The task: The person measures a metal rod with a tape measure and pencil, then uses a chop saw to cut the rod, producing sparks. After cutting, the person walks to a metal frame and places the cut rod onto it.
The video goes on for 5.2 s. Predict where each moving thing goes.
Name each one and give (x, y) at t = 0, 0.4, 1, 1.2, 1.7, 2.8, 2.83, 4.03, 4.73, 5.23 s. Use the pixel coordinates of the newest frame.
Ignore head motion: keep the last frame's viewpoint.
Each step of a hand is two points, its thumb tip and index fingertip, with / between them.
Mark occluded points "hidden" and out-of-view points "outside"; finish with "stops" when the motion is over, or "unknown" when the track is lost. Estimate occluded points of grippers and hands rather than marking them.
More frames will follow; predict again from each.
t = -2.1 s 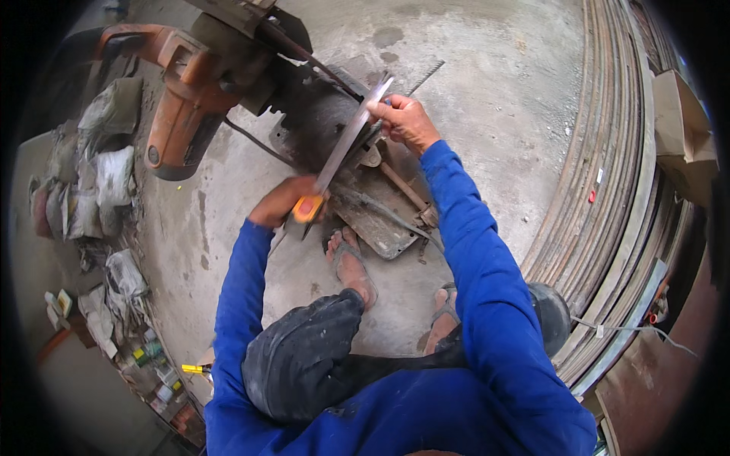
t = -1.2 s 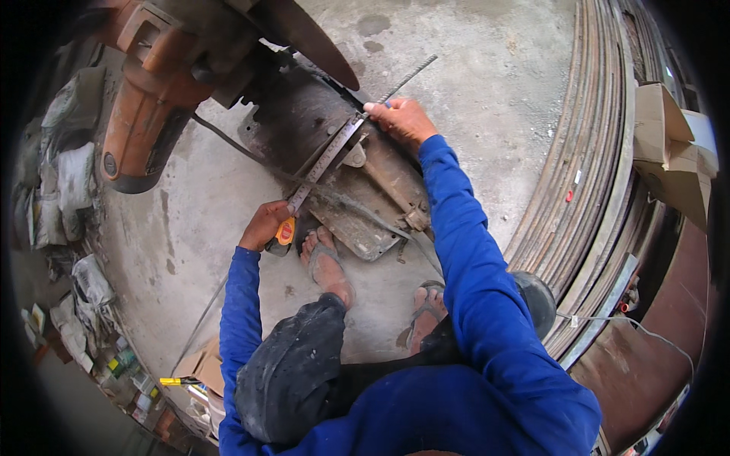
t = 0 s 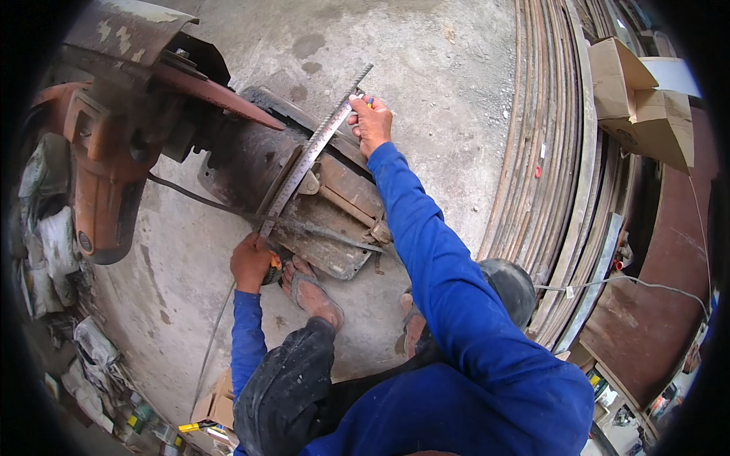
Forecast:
orange and black tape measure: (271, 267) (280, 262) (281, 260) stops
yellow pencil with blue end: (368, 100) (366, 101) (363, 104) (364, 104) (362, 101) (366, 103) (366, 103) (356, 94) (328, 109) (333, 112)
right hand: (352, 98)/(356, 100) (351, 97)/(354, 100) (348, 102)/(350, 107) (348, 101)/(348, 104) (347, 99)/(347, 102) (351, 101)/(353, 105) (351, 101)/(353, 105) (366, 72)/(353, 87) (321, 117)/(324, 116) (327, 122)/(327, 119)

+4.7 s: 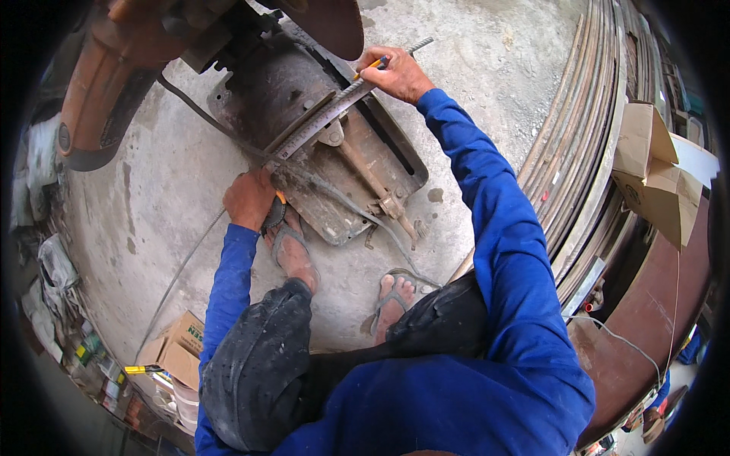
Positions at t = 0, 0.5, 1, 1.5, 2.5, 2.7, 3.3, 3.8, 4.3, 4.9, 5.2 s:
orange and black tape measure: (276, 209) (276, 208) (277, 208) (276, 208) (277, 208) (276, 207) (276, 207) (276, 208) (276, 208) (248, 227) (244, 234)
yellow pencil with blue end: (373, 66) (376, 71) (377, 76) (380, 69) (382, 76) (379, 73) (379, 72) (378, 74) (385, 67) (415, 79) (413, 88)
long thin ribbed metal rod: (262, 168) (262, 167) (263, 166) (262, 167) (263, 166) (262, 165) (263, 165) (263, 166) (263, 166) (255, 177) (248, 186)
left hand: (265, 170)/(261, 179) (266, 170)/(261, 177) (266, 170)/(261, 178) (266, 169)/(261, 178) (266, 169)/(260, 178) (267, 169)/(260, 178) (266, 170)/(261, 179) (267, 169)/(261, 178) (267, 169)/(261, 179) (254, 189)/(247, 202) (250, 200)/(243, 212)
right hand: (364, 71)/(366, 72) (368, 78)/(367, 75) (369, 83)/(367, 79) (369, 80)/(367, 77) (370, 83)/(370, 80) (371, 80)/(370, 78) (370, 81)/(368, 78) (369, 83)/(367, 80) (373, 72)/(373, 73) (401, 79)/(399, 84) (390, 85)/(392, 87)

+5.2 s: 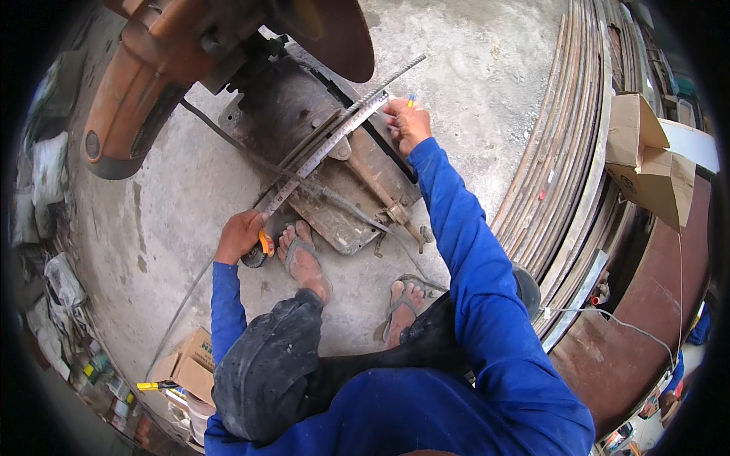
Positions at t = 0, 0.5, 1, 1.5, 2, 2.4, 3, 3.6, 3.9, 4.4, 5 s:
orange and black tape measure: (259, 247) (254, 249) (267, 258) (258, 258) (256, 253) (256, 252) (257, 251) (259, 249) (266, 244) (278, 232) (284, 226)
yellow pencil with blue end: (411, 103) (400, 102) (382, 109) stops
long thin ribbed metal rod: (260, 202) (255, 205) (255, 206) (252, 213) (253, 208) (254, 207) (255, 206) (256, 205) (260, 199) (270, 187) (275, 181)
left hand: (262, 215)/(255, 228) (253, 217)/(251, 231) (255, 227)/(259, 241) (254, 222)/(254, 236) (254, 211)/(251, 230) (255, 211)/(253, 229) (256, 210)/(253, 225) (257, 207)/(255, 223) (265, 201)/(261, 213) (279, 188)/(273, 196) (285, 180)/(277, 196)
right hand: (389, 101)/(390, 102) (377, 108)/(379, 106) (361, 112)/(365, 109) (360, 114)/(362, 112) (361, 113)/(363, 110) (366, 112)/(364, 109) stops

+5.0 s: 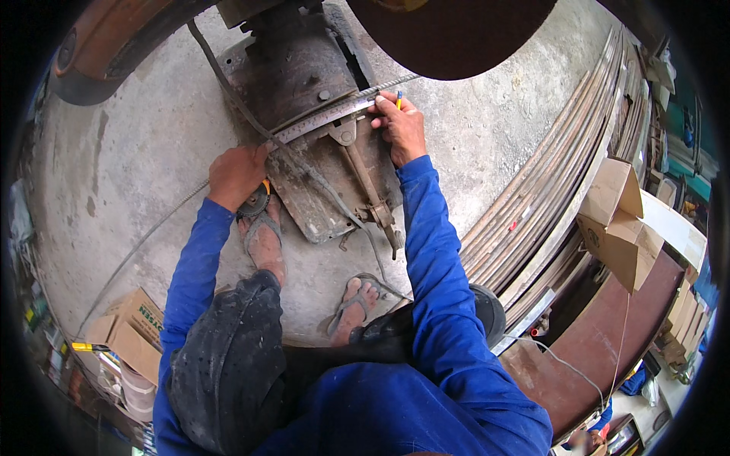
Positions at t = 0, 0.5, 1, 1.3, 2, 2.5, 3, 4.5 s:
orange and black tape measure: (255, 198) (262, 197) (263, 198) (263, 197) (264, 198) (264, 197) (264, 197) (252, 214)
yellow pencil with blue end: (398, 103) (408, 101) (421, 96) (398, 84) (391, 77) (380, 89) (377, 91) (378, 96)
long thin ribbed metal rod: (257, 146) (256, 145) (257, 146) (256, 146) (256, 146) (256, 146) (255, 146) (241, 159)
left hand: (269, 148)/(253, 162) (265, 146)/(254, 163) (267, 147)/(253, 164) (267, 145)/(253, 163) (267, 146)/(254, 164) (267, 145)/(254, 163) (268, 146)/(253, 164) (261, 170)/(251, 181)
right hand: (380, 98)/(379, 95) (391, 96)/(390, 96) (437, 79)/(415, 82) (405, 75)/(392, 81) (376, 84)/(378, 84) (366, 98)/(369, 92) (365, 99)/(369, 95) (365, 102)/(369, 98)

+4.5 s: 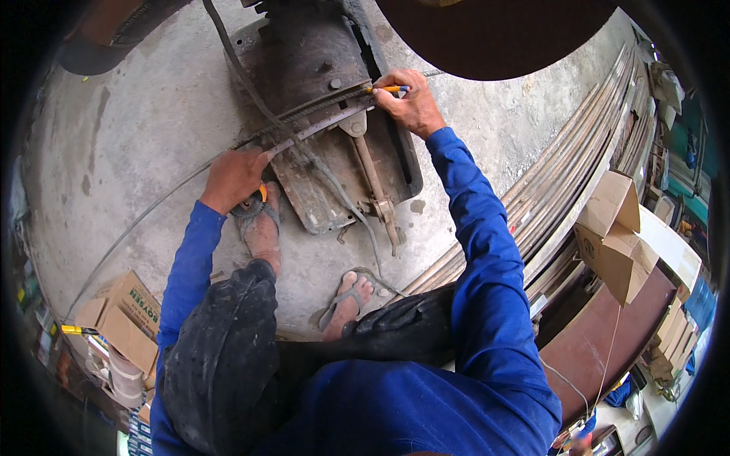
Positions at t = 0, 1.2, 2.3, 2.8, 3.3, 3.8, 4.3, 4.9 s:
orange and black tape measure: (251, 201) (247, 199) (242, 199) (202, 237) (191, 257) (191, 252) (194, 252) (205, 253)
yellow pencil with blue end: (390, 89) (389, 91) (403, 80) (390, 94) (385, 94) (384, 94) (383, 94) (386, 101)
left hand: (263, 156)/(252, 167) (264, 155)/(251, 166) (255, 157)/(245, 166) (204, 201)/(199, 211) (182, 231)/(181, 241) (180, 230)/(178, 233) (184, 234)/(179, 228) (212, 249)/(188, 231)
right hand: (376, 94)/(380, 90) (375, 96)/(380, 93) (391, 81)/(389, 81) (379, 97)/(377, 91) (373, 99)/(370, 93) stops

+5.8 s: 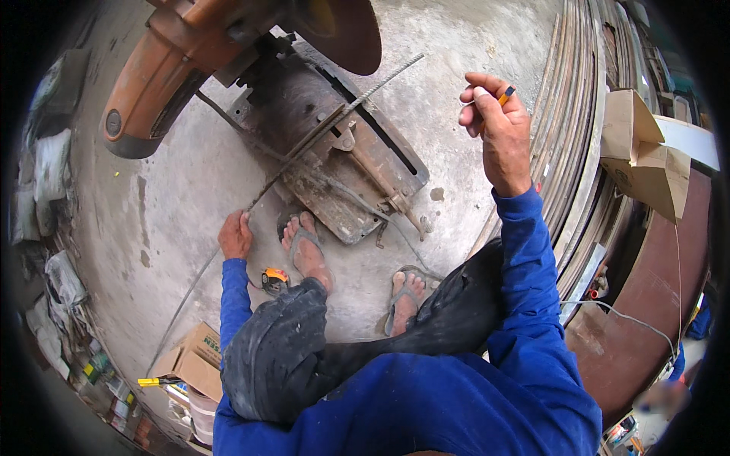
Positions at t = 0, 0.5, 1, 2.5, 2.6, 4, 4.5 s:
yellow pencil with blue end: (500, 100) (484, 90) (391, 192) hidden hidden hidden hidden
long thin ribbed metal rod: (262, 192) (265, 189) (243, 204) stops
left hand: (245, 215)/(241, 211) (254, 205)/(251, 202) (267, 206)/(258, 189) (316, 219)/(312, 198) stops
right hand: (480, 89)/(467, 77) (482, 68)/(461, 58) (380, 183)/(373, 160) unknown

